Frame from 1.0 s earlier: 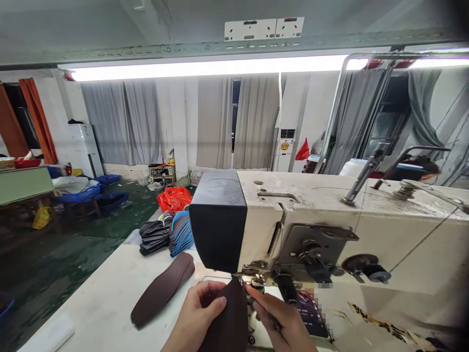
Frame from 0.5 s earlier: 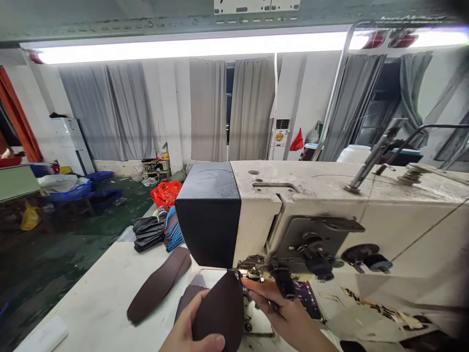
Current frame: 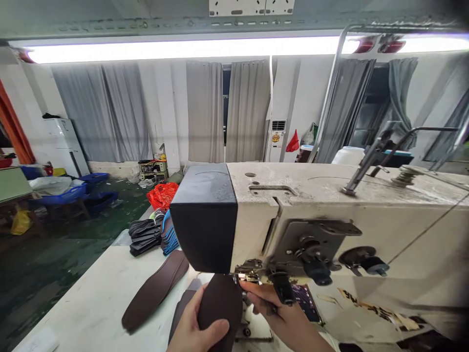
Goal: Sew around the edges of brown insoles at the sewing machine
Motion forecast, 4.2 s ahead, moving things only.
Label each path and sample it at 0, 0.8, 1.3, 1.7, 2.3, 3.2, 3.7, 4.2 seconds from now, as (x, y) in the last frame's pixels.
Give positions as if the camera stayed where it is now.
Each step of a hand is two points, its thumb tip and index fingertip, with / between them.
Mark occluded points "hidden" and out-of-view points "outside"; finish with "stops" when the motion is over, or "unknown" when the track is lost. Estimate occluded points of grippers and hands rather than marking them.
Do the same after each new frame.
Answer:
brown insole: (221, 313) (232, 311) (226, 285) (206, 281) (192, 317) (227, 330) (216, 314) (223, 288)
left hand: (227, 316)/(220, 283) (237, 303)/(226, 282) (232, 296)/(226, 270) (229, 281)/(218, 274) (220, 289)/(221, 279) (226, 330)/(225, 314) (228, 310)/(222, 280) (231, 286)/(220, 267)

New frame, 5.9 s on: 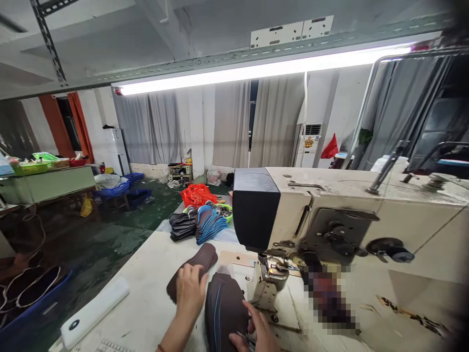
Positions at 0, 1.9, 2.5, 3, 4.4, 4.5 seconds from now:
brown insole: (229, 313) (256, 292) (258, 288) (265, 285) (231, 284) (229, 284)
small metal thread snips: (248, 340) (300, 295) (301, 294) (301, 294) (298, 293) (302, 296)
left hand: (205, 278)/(205, 272) (263, 302)/(257, 279) (262, 277)/(247, 263) (273, 283)/(261, 270) unknown
right hand: (237, 330)/(241, 302) (284, 283)/(272, 271) stops

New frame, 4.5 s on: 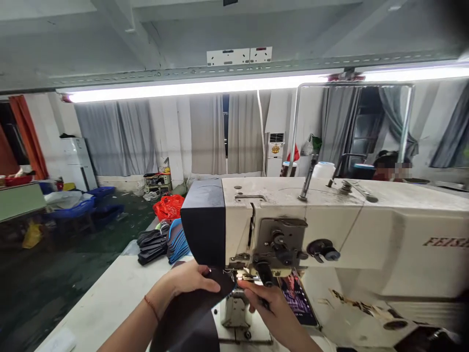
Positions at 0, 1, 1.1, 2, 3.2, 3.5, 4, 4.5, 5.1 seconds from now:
brown insole: (189, 308) (219, 306) (218, 305) (221, 282) hidden (166, 293) (157, 300) stops
brown insole: hidden hidden hidden hidden (193, 349) (193, 349) (226, 329) (223, 319) (219, 320)
small metal thread snips: (263, 303) (264, 302) (262, 302) (262, 301) (226, 341) (233, 334) (276, 327) (263, 309) (262, 306)
left hand: (217, 272)/(211, 271) (222, 325)/(222, 300) (222, 318)/(219, 290) (228, 276)/(221, 266) unknown
right hand: (245, 290)/(235, 279) (246, 291)/(238, 283) (246, 289)/(237, 282) (245, 289)/(236, 281) (212, 343)/(217, 328) (213, 336)/(216, 331) (256, 311)/(252, 316) (245, 297)/(237, 281) (251, 297)/(236, 282)

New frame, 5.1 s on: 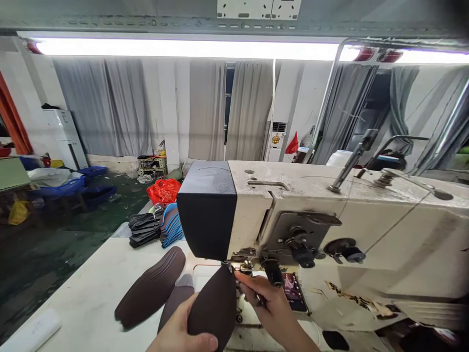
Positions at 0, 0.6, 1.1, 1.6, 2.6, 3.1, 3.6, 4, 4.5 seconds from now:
brown insole: (214, 310) (215, 294) (226, 295) (222, 274) (193, 295) (205, 298) (217, 302) (217, 294) (220, 274)
left hand: (218, 339)/(222, 295) (228, 294)/(224, 277) (236, 298)/(228, 276) (226, 284)/(223, 270) (215, 274)/(209, 275) unknown

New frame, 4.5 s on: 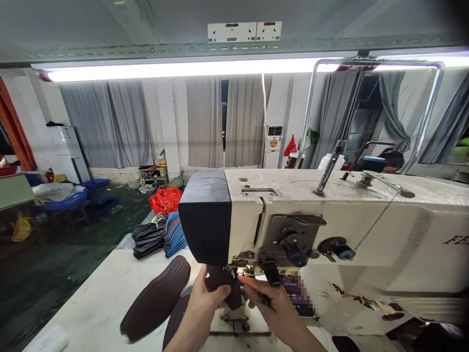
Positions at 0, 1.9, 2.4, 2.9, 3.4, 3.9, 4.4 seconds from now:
brown insole: (224, 281) (153, 300) stops
brown insole: hidden (209, 336) (213, 342) (223, 319) (223, 310) (222, 306) (223, 301)
small metal thread snips: (264, 298) hidden hidden (271, 323) (266, 303) (268, 300) (266, 298)
left hand: (232, 285)/(223, 265) outside/(199, 326) outside/(212, 329) (228, 295)/(222, 282) (229, 329)/(222, 291) (229, 325)/(222, 286) (229, 287)/(216, 273)

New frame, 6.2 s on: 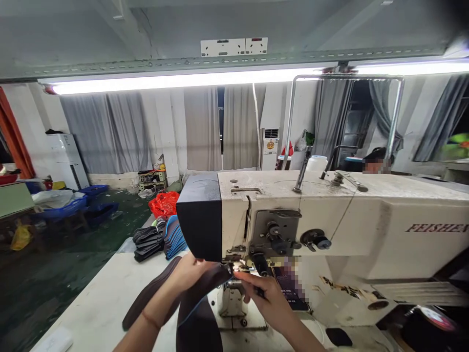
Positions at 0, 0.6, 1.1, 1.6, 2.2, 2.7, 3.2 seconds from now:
brown insole: (223, 291) (225, 306) (217, 299) (220, 288) (225, 273) (223, 270) hidden
small metal thread snips: (259, 291) (259, 294) (259, 294) (259, 295) (260, 294) (258, 325) (226, 346)
right hand: (243, 285)/(231, 277) (243, 283)/(233, 276) (244, 285)/(233, 275) (244, 284)/(233, 276) (243, 285)/(233, 276) (243, 306)/(234, 286) (212, 340)/(217, 321)

